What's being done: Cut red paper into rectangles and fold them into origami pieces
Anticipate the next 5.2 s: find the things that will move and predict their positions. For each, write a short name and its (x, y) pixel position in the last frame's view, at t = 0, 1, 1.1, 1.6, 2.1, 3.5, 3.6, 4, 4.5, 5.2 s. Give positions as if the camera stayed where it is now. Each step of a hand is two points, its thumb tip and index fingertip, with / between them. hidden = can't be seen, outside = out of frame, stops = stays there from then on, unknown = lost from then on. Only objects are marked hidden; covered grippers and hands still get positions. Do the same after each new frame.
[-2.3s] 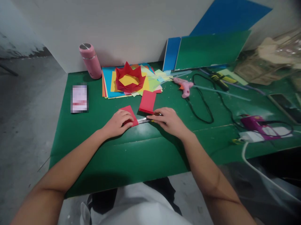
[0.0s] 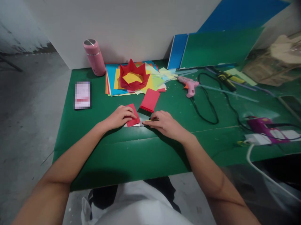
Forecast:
yellow and black utility knife: (151, 121) (164, 119) (172, 116) stops
red paper rectangle: (132, 116) (130, 112) (130, 111) (131, 109) (129, 109) (116, 105) (116, 104) stops
small red paper square: hidden hidden hidden hidden (116, 102) (105, 115) stops
red paper rectangle: hidden hidden hidden hidden hidden (157, 98) (157, 98) (158, 98) (164, 97) (139, 115)
stack of folded red papers: (150, 101) (149, 100) (148, 100) (153, 98) (158, 101) stops
left hand: (132, 117)/(136, 119) (134, 118)/(137, 113) (133, 116)/(136, 114) (126, 112)/(135, 110) (115, 108)/(118, 98) (129, 117)/(122, 109) (127, 115)/(121, 106) (128, 113)/(127, 105) (135, 118)/(138, 114) (136, 116)/(138, 112)
right hand: (151, 125)/(143, 123) (154, 118)/(149, 116) (152, 120)/(147, 118) (160, 112)/(154, 110) (159, 112)/(160, 107) (162, 109)/(158, 108) (161, 109)/(158, 109) (164, 106)/(162, 106) (175, 103)/(174, 100) (146, 122)/(144, 122)

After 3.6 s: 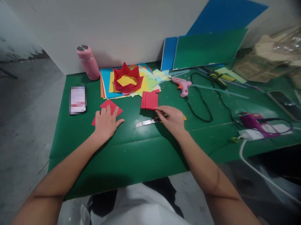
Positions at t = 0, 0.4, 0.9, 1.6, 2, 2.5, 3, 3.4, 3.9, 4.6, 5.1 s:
red paper rectangle: (151, 100) (153, 99) (158, 98) (135, 117) (133, 114) stops
left hand: (124, 118)/(117, 109) (125, 116)/(122, 108) (131, 121)/(134, 116) (131, 118)/(133, 114) (134, 121)/(131, 109) (135, 123)/(129, 108) (136, 124)/(130, 108) (137, 124)/(129, 107) (136, 122)/(134, 115) (137, 123)/(134, 113) (136, 123)/(133, 111)
right hand: (157, 110)/(153, 110) (159, 107)/(157, 107) (169, 104)/(168, 100) (142, 124)/(140, 124) (140, 121)/(141, 112) (135, 122)/(138, 119) (136, 120)/(139, 122) (137, 119)/(140, 123) (136, 119)/(140, 123) (136, 120)/(140, 123) (136, 123)/(138, 122)

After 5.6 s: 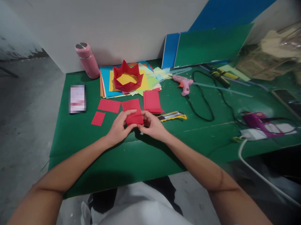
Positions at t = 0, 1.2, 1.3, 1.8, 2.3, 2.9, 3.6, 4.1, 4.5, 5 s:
yellow and black utility knife: (163, 117) (163, 117) (163, 117) (163, 117) (159, 117) (158, 114) (155, 114) (154, 116) stops
red paper rectangle: (133, 112) (145, 105) (139, 108) (126, 109) (127, 111) (129, 113) stops
left hand: (136, 124)/(136, 111) (126, 117)/(121, 101) (132, 121)/(124, 103) (131, 120)/(118, 99) (128, 119)/(129, 112) (128, 120)/(129, 114) (129, 121)/(130, 113) (128, 120)/(134, 114) (127, 119)/(133, 118) (127, 118)/(132, 118)
right hand: (136, 128)/(136, 117) (145, 117)/(150, 105) (142, 119)/(146, 107) (157, 114)/(158, 104) (160, 120)/(156, 116) (158, 116)/(155, 112) (156, 118)/(152, 112) (155, 119)/(150, 115) (154, 120)/(147, 116) (152, 119)/(143, 117)

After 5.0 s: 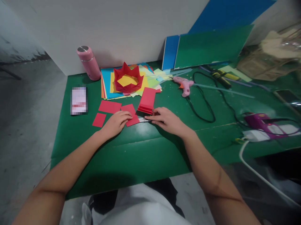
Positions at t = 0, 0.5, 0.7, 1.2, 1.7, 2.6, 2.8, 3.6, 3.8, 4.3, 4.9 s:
yellow and black utility knife: (153, 117) (153, 117) (153, 117) (153, 119) (152, 119) (152, 121) (151, 122) (157, 123) stops
red paper rectangle: (130, 115) (130, 114) (130, 114) (130, 115) (130, 115) (131, 116) (131, 116) (127, 113) (117, 106) (101, 105) (102, 107)
left hand: (128, 119)/(133, 119) (132, 123)/(136, 118) (129, 121)/(136, 119) (128, 119)/(135, 119) (129, 118)/(136, 119) (129, 119)/(136, 119) (129, 119)/(136, 119) (125, 114)/(130, 110) (114, 109)/(120, 102) (119, 110)/(121, 107) (99, 124)/(94, 121)
right hand: (152, 120)/(144, 118) (150, 119)/(142, 117) (150, 119)/(142, 118) (152, 121)/(144, 120) (151, 121)/(142, 120) (151, 123)/(142, 122) (150, 124)/(141, 123) (144, 126)/(139, 124) (145, 126)/(140, 124) (153, 118)/(147, 118) (152, 116)/(147, 117)

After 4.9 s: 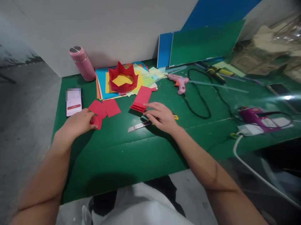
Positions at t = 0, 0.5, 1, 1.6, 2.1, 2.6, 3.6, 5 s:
yellow and black utility knife: (150, 122) (150, 122) (153, 120) (171, 103) stops
small red paper square: (113, 110) (103, 130) hidden hidden hidden hidden (100, 130) (100, 130)
creased red paper sheet: hidden hidden hidden hidden (144, 99) (125, 113) (128, 114) (131, 111)
left hand: (96, 126)/(91, 123) (114, 114)/(114, 112) (122, 118)/(124, 118) (123, 118)/(125, 118) (128, 122)/(131, 119) (126, 117)/(119, 103) (133, 120)/(120, 104) (134, 122)/(124, 109)
right hand: (148, 115)/(144, 116) (148, 114)/(141, 113) (153, 123)/(155, 114) (161, 107)/(153, 102) (154, 105)/(148, 104) (142, 120)/(136, 121) (137, 119)/(138, 123) (137, 118)/(138, 122)

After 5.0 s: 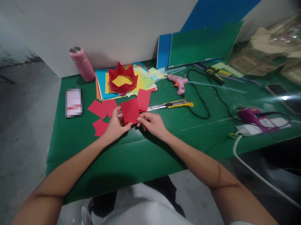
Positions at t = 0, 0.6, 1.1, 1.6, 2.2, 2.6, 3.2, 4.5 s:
yellow and black utility knife: (170, 105) (170, 105) (170, 105) (170, 105) (170, 105) (170, 105) (159, 109) (151, 118)
creased red paper sheet: (130, 111) (132, 109) (133, 108) (123, 106) (125, 107) (129, 111) (129, 115) (129, 115)
stack of folded red papers: (143, 100) (143, 100) (143, 100) (141, 99) (157, 87) (149, 89) stops
left hand: (134, 122)/(124, 109) (130, 122)/(122, 108) (129, 122)/(120, 106) (124, 117)/(116, 110) (125, 119)/(127, 112) (128, 122)/(131, 116) (129, 122)/(129, 121) (128, 121)/(133, 121)
right hand: (136, 118)/(138, 123) (137, 116)/(140, 121) (137, 119)/(141, 121) (141, 117)/(140, 116) (162, 104)/(157, 90) (160, 103)/(155, 102) (161, 111)/(156, 107) (147, 121)/(141, 120)

